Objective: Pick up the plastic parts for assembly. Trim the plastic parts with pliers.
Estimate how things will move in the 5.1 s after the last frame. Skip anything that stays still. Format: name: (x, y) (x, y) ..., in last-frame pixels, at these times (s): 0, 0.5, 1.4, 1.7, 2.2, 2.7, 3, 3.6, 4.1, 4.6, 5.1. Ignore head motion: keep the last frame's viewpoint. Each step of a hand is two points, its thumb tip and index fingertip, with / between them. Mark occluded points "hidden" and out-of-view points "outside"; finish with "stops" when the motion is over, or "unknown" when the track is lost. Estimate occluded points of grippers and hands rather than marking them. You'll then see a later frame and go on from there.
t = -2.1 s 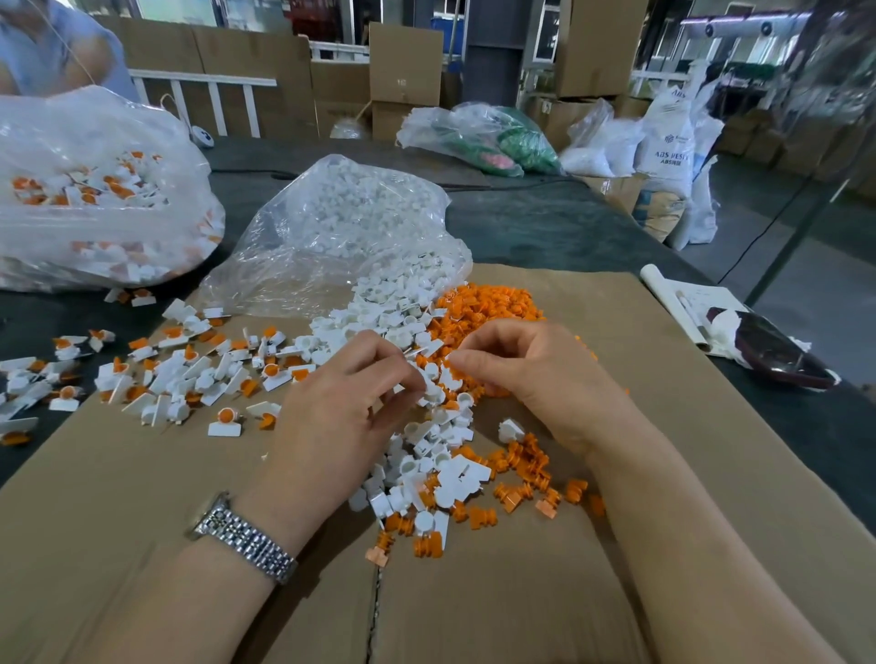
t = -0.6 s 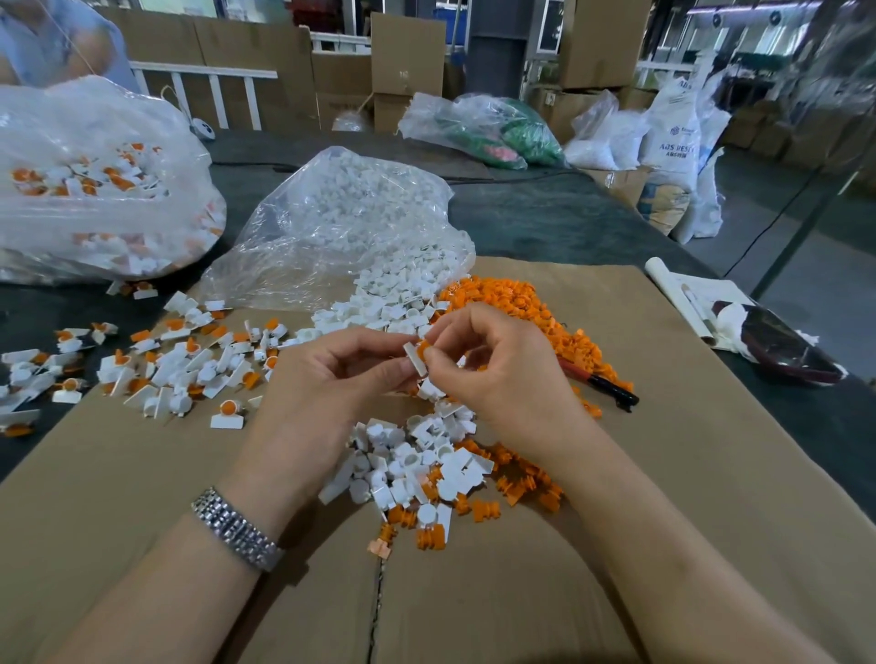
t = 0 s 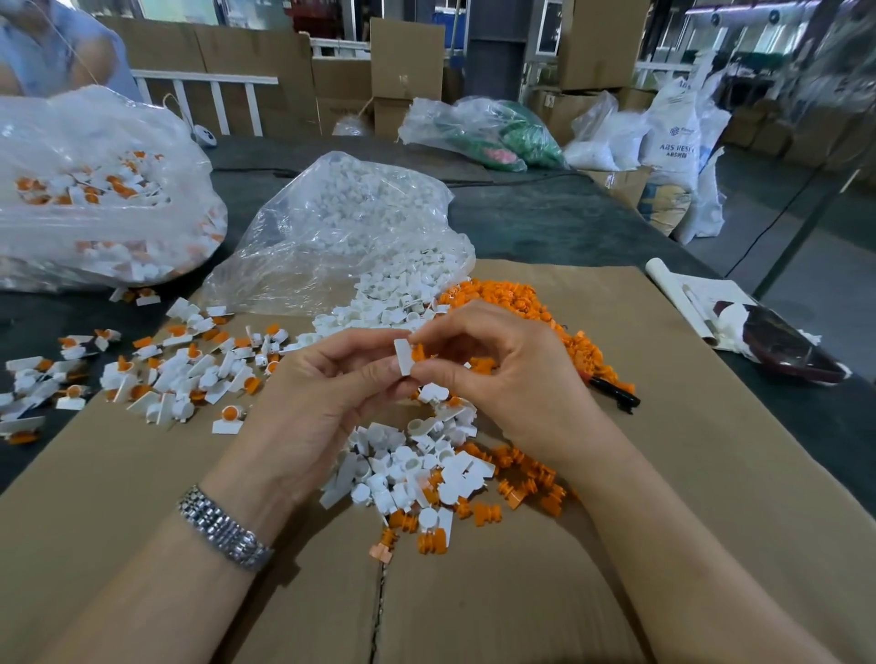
pliers with red and black handles: (578, 378) (578, 378) (554, 327) (464, 387) (438, 401) (448, 403) (522, 339) (532, 378) (577, 377) stops
white plastic part: (404, 357) (401, 355) (385, 353) (371, 338) (381, 349) (390, 349) (375, 356) hidden hidden hidden hidden
orange plastic clip: (418, 353) (414, 358) (390, 347) (378, 332) (387, 342) (395, 342) (381, 348) hidden hidden hidden hidden
white plastic part: hidden hidden hidden hidden hidden hidden hidden hidden (393, 387) (389, 371) (399, 348)
orange plastic clip: hidden hidden hidden hidden hidden hidden hidden hidden hidden (479, 343) (428, 351)
left hand: (399, 365)/(409, 341) (407, 368)/(403, 366) (393, 349)/(393, 350) (375, 333)/(379, 336) (382, 349)/(380, 356) (381, 341)/(391, 358) (360, 337)/(369, 365) (402, 394)/(418, 364) (403, 393)/(400, 372) (391, 366)/(394, 353) (388, 368)/(403, 344)
right hand: (418, 369)/(417, 340) (418, 373)/(417, 344) (532, 330)/(547, 350) (433, 383)/(460, 425) (403, 389)/(442, 426) (414, 369)/(447, 440) (489, 325)/(521, 350) (491, 373)/(488, 361) (481, 374)/(486, 359) (490, 349)/(473, 335) (444, 345)/(443, 342)

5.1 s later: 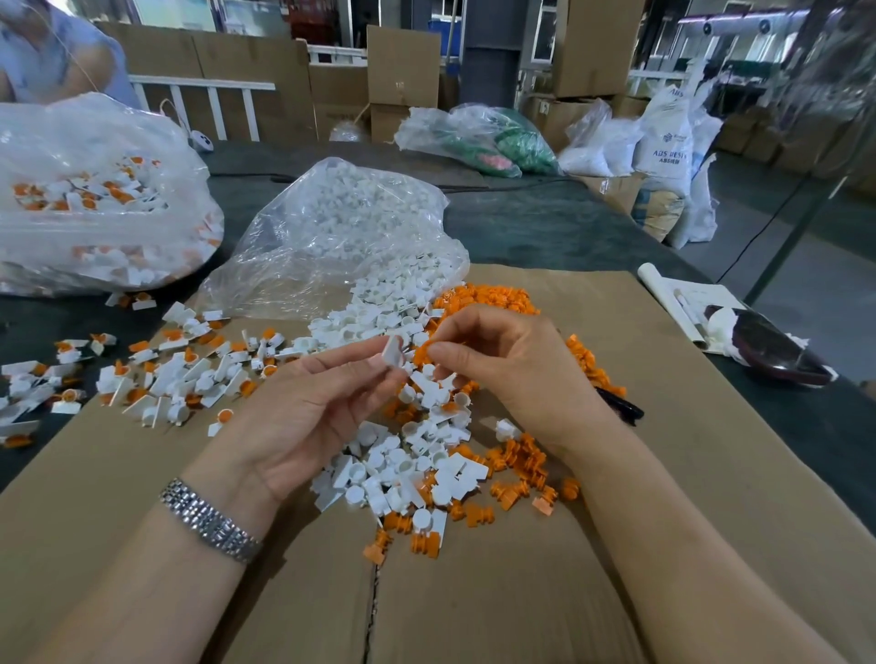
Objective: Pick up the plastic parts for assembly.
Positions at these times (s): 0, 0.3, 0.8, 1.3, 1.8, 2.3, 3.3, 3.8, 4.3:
pliers with red and black handles: (578, 381) (578, 381) (578, 381) (578, 381) (578, 381) (578, 381) (578, 381) (578, 381) (540, 387)
orange plastic clip: (422, 355) (411, 356) (410, 351) (410, 355) (412, 360) (403, 366) (401, 367) (405, 363) (389, 353)
left hand: (382, 372)/(397, 348) (395, 380)/(408, 355) (402, 367)/(404, 343) (392, 369)/(399, 345) (388, 367)/(402, 352) (395, 374)/(393, 364) (391, 383)/(396, 375) (394, 376)/(396, 365) (381, 365)/(382, 348)
right hand: (436, 349)/(436, 346) (425, 353)/(422, 349) (414, 361)/(422, 358) (410, 368)/(411, 347) (411, 374)/(413, 352) (420, 358)/(411, 342) (409, 379)/(403, 357) (410, 377)/(405, 342) (518, 391)/(548, 385)

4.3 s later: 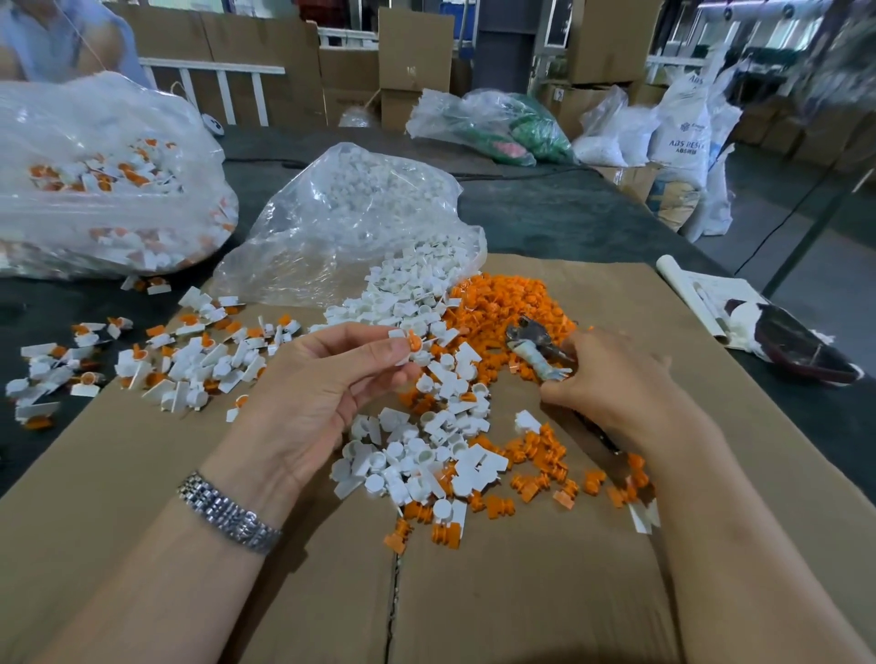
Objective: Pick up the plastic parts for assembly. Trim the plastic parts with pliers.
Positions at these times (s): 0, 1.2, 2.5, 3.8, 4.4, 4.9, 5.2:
pliers with red and black handles: (563, 379) (449, 397) (552, 359) (595, 360) stops
white plastic part: (400, 341) (387, 335) (296, 334) hidden hidden hidden hidden
orange plastic clip: (413, 341) (394, 324) hidden hidden hidden hidden hidden
white plastic part: hidden hidden hidden (426, 366) (428, 356) (422, 344) (413, 334)
orange plastic clip: hidden hidden hidden (460, 342) (438, 348) (430, 339) (429, 333)
left hand: (406, 354)/(405, 336) (383, 327)/(389, 330) (277, 328)/(288, 321) (432, 365)/(423, 354) (431, 370)/(430, 353) (425, 356)/(425, 329) (417, 351)/(425, 324)
right hand: (538, 382)/(569, 377) (406, 374)/(432, 418) (506, 350)/(538, 325) (468, 340)/(463, 333) (451, 348)/(443, 343) (435, 340)/(434, 345) (443, 347)/(434, 312)

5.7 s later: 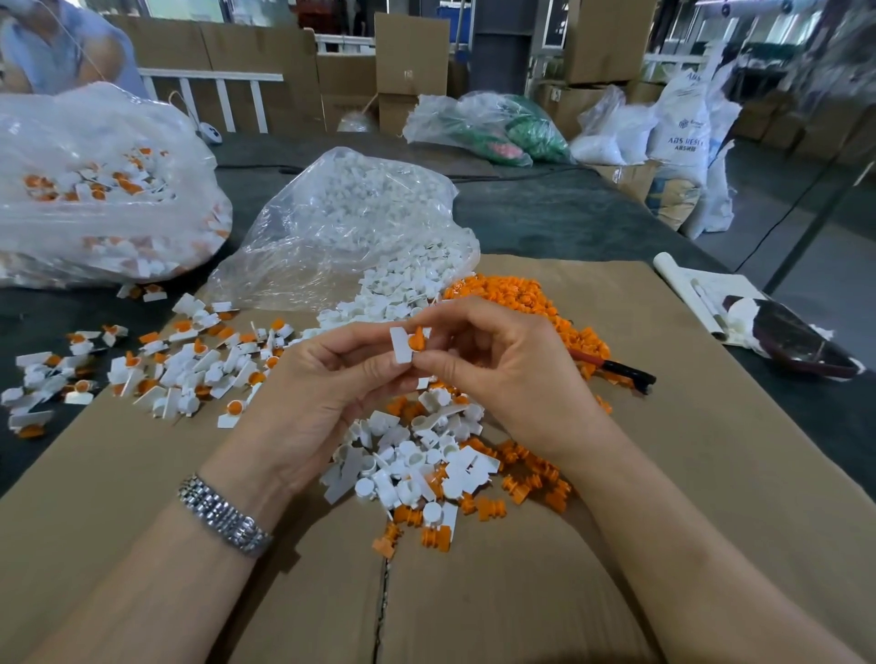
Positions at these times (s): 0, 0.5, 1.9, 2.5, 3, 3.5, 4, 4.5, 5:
pliers with red and black handles: (575, 359) (575, 359) (427, 382) (430, 391) (539, 351) (533, 379) (564, 375) stops
white plastic part: (401, 345) (402, 342) (362, 328) (383, 346) (387, 355) hidden hidden hidden hidden
orange plastic clip: (416, 341) (416, 352) (374, 326) (388, 337) (394, 348) hidden hidden hidden hidden
left hand: (399, 361)/(414, 335) (406, 351)/(415, 344) (371, 334)/(367, 329) (377, 351)/(380, 344) (371, 342)/(380, 330) (314, 339)/(327, 324) (418, 402)/(428, 386) (432, 395)/(434, 391) (426, 383)/(433, 382)
right hand: (421, 360)/(415, 323) (417, 364)/(419, 336) (408, 372)/(437, 413) (403, 381)/(452, 416) (504, 347)/(547, 351) (506, 363)/(485, 367) (481, 410)/(478, 400) (457, 395)/(446, 387) (465, 368)/(458, 361)

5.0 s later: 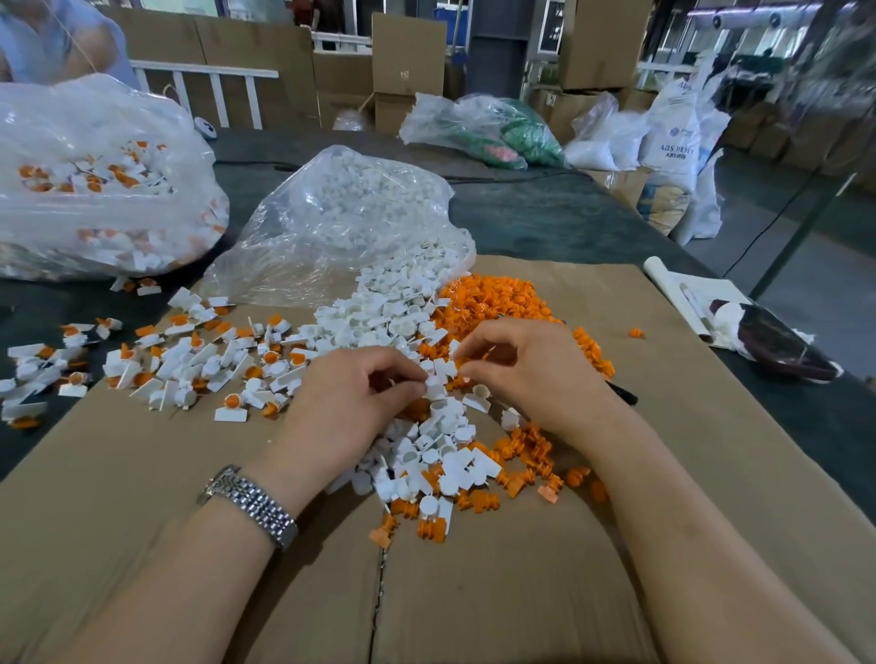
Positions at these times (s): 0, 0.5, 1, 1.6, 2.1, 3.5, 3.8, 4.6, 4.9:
pliers with red and black handles: (561, 371) (561, 371) (561, 371) (561, 371) (561, 371) (561, 371) (561, 371) (541, 368) (523, 349)
white plastic part: (426, 385) (421, 370) (426, 349) (420, 360) (412, 357) (409, 352) (405, 355) (387, 345) (371, 331)
orange plastic clip: (457, 370) (446, 357) (437, 357) (428, 355) (424, 352) (420, 353) (418, 357) (397, 341) (381, 325)
left hand: (422, 379)/(429, 378) (413, 375)/(412, 375) (422, 364)/(431, 340) (430, 378)/(434, 356) (423, 371)/(434, 343) (406, 361)/(413, 358) (412, 361)/(414, 354) (390, 344)/(391, 338) (374, 324)/(375, 323)
right hand: (460, 365)/(454, 358) (450, 354)/(449, 356) (444, 351)/(444, 353) (432, 355)/(432, 355) (434, 358)/(425, 335) (425, 366)/(422, 336) (422, 366)/(419, 341) (511, 370)/(541, 368) (483, 342)/(496, 374)

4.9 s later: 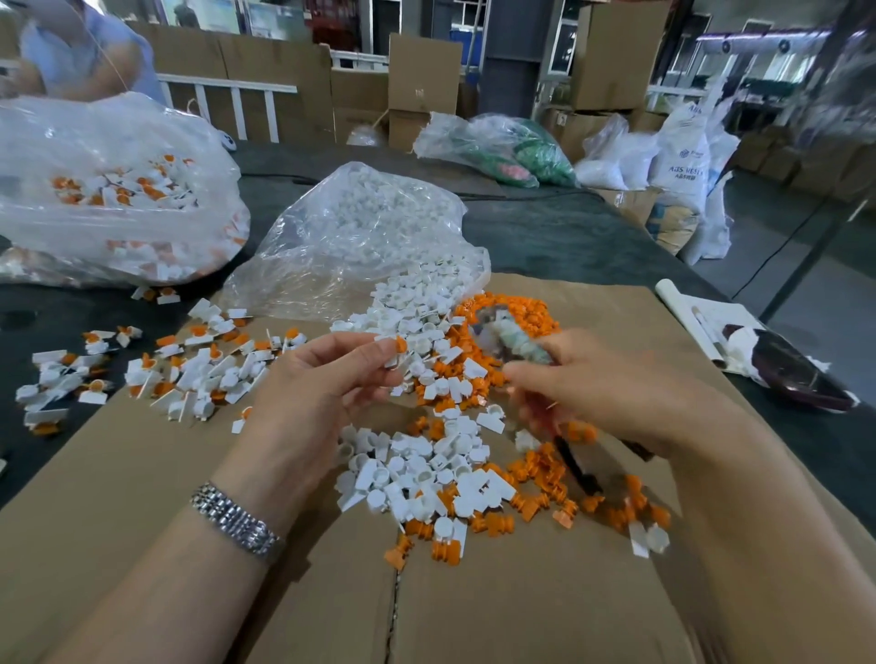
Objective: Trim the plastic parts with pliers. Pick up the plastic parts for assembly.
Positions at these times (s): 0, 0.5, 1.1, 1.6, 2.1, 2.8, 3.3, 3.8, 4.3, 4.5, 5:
pliers with red and black handles: (545, 375) (468, 405) (453, 409) (583, 384) (579, 391) stops
white plastic part: (391, 350) (393, 351) (398, 360) (297, 341) hidden hidden hidden hidden hidden hidden hidden
white plastic part: hidden hidden hidden hidden hidden (367, 400) (393, 363) (402, 362) (399, 353) stops
orange plastic clip: hidden hidden hidden hidden hidden (423, 392) (441, 362) (414, 354) (410, 341) (410, 344) (412, 349)
left hand: (395, 344)/(395, 343) (395, 346)/(399, 348) (395, 357)/(399, 360) (288, 338)/(302, 329) (363, 368)/(370, 365) (385, 397)/(383, 384) (394, 371)/(395, 353) (397, 378)/(412, 356) (392, 359)/(404, 335) (392, 356)/(406, 334) (396, 347)/(412, 348)
right hand: (501, 364)/(513, 396) (426, 385)/(444, 424) (400, 383)/(442, 430) (534, 385)/(570, 379) (474, 403)/(474, 399) (431, 387)/(425, 381) (442, 343)/(442, 343) (424, 350)/(422, 348) (409, 345)/(415, 343) (416, 361)/(413, 318) (418, 359)/(411, 334)

